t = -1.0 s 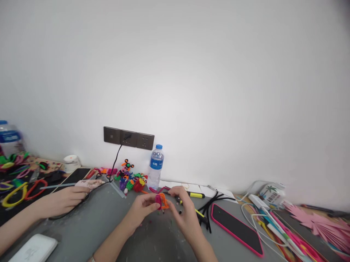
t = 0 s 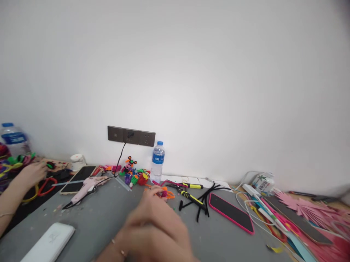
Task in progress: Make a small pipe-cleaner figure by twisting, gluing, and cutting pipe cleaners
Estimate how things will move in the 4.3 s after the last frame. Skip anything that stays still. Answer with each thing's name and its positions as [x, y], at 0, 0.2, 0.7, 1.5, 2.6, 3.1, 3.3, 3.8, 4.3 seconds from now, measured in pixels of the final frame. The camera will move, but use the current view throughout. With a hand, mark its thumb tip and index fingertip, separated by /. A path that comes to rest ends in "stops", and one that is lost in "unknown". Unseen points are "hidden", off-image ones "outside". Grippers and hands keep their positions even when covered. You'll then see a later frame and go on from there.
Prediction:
magenta and orange pipe-cleaner figure: [164, 192] [164, 191] [158, 184] [160, 187] [158, 186] [158, 185] [158, 185] [155, 181] [159, 184]
pink hot glue gun: [89, 186] [89, 186] [92, 182] [91, 181] [99, 193] [105, 183] [115, 176] [180, 190] [180, 196]
left hand: [166, 199]/[166, 194] [166, 196]/[169, 192] [159, 188]/[160, 184] [162, 192]/[164, 190] [159, 190]/[161, 188] unknown
right hand: [138, 242]/[123, 239] [79, 215]/[67, 203] [73, 201]/[80, 194] [88, 196]/[96, 182] [104, 204]/[106, 194] [105, 198]/[111, 190] [113, 190]/[116, 183] [179, 192]/[173, 189] [177, 200]/[174, 208]

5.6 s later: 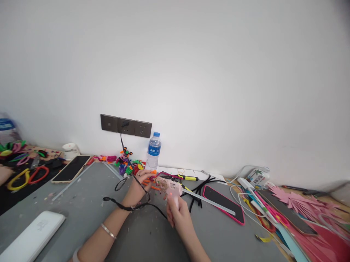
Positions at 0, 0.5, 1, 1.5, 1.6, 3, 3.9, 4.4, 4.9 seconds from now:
pink hot glue gun: [172, 191] [173, 190] [173, 190] [174, 190] [174, 190] hidden hidden [71, 184] [76, 192]

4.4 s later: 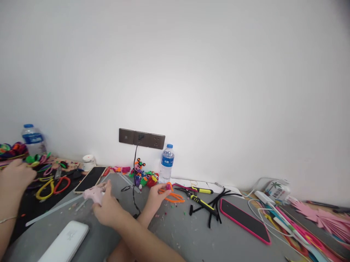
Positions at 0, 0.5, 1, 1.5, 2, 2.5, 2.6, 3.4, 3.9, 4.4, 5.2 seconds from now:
magenta and orange pipe-cleaner figure: [168, 187] [166, 191] [178, 198] [179, 197] [177, 194] [176, 193] [176, 192] [175, 192] [174, 194] stops
pink hot glue gun: [95, 194] [106, 198] stops
left hand: [170, 189]/[170, 186] [171, 189]/[170, 186] [179, 202]/[180, 198] [179, 202]/[180, 198] [176, 197]/[176, 194] [177, 195]/[176, 192] [177, 195]/[176, 192] [176, 195]/[175, 189] [169, 194]/[170, 190] stops
right hand: [94, 210]/[110, 181] [173, 184]/[167, 177] [182, 192]/[179, 194] [184, 189]/[183, 194] [184, 190]/[181, 192] [180, 193]/[180, 196] [179, 193]/[180, 196] [181, 189]/[180, 194] [179, 192]/[177, 198] [176, 193]/[175, 200] [176, 194]/[175, 201]

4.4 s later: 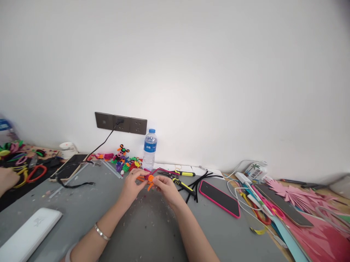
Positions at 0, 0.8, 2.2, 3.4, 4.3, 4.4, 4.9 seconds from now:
magenta and orange pipe-cleaner figure: [149, 180] [149, 181] [150, 179] [149, 197] [151, 192] stops
left hand: [146, 178]/[149, 175] [147, 178]/[150, 177] [150, 179]/[152, 177] [155, 195]/[154, 198] [153, 191]/[158, 191] [153, 191]/[158, 190] [152, 192]/[154, 196]
right hand: [152, 178]/[152, 184] [152, 178]/[152, 185] [162, 174]/[162, 175] [172, 169]/[173, 169] stops

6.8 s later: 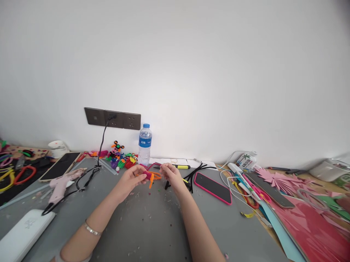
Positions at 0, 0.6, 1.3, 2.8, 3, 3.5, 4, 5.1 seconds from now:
magenta and orange pipe-cleaner figure: [150, 178] [149, 176] [143, 170] [151, 184] [149, 181] [150, 185] [151, 188] [147, 170]
left hand: [147, 174]/[146, 173] [146, 173]/[144, 173] [140, 166]/[136, 171] [151, 184]/[148, 185] [149, 179]/[145, 182] [151, 185]/[148, 186] [151, 189]/[150, 189] [146, 172]/[142, 172]
right hand: [162, 165]/[161, 169] [155, 176]/[155, 175] [149, 175]/[150, 173] [153, 181]/[153, 185] [152, 181]/[153, 184] [152, 180]/[153, 184] [153, 184]/[154, 186] [150, 171]/[149, 171]

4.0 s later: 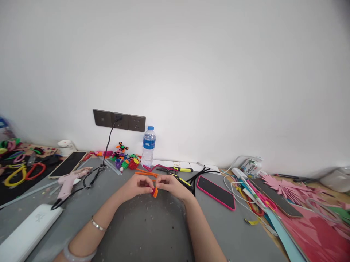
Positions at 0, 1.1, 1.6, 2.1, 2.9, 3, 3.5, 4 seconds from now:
magenta and orange pipe-cleaner figure: [154, 189] [150, 171] [151, 171] [156, 169] [158, 169] [157, 169] [155, 170] [150, 171]
left hand: [154, 190]/[153, 190] [149, 173]/[146, 173] [149, 173]/[146, 175] [149, 175]/[153, 172] [146, 175]/[153, 173] [146, 176]/[153, 173] [150, 178]/[153, 174] [149, 175]/[150, 172]
right hand: [156, 185]/[157, 187] [154, 172]/[152, 173] [150, 173]/[152, 174] [155, 169]/[154, 170] [159, 168]/[159, 171] [158, 169]/[158, 172] [156, 170]/[156, 172] [151, 172]/[152, 174]

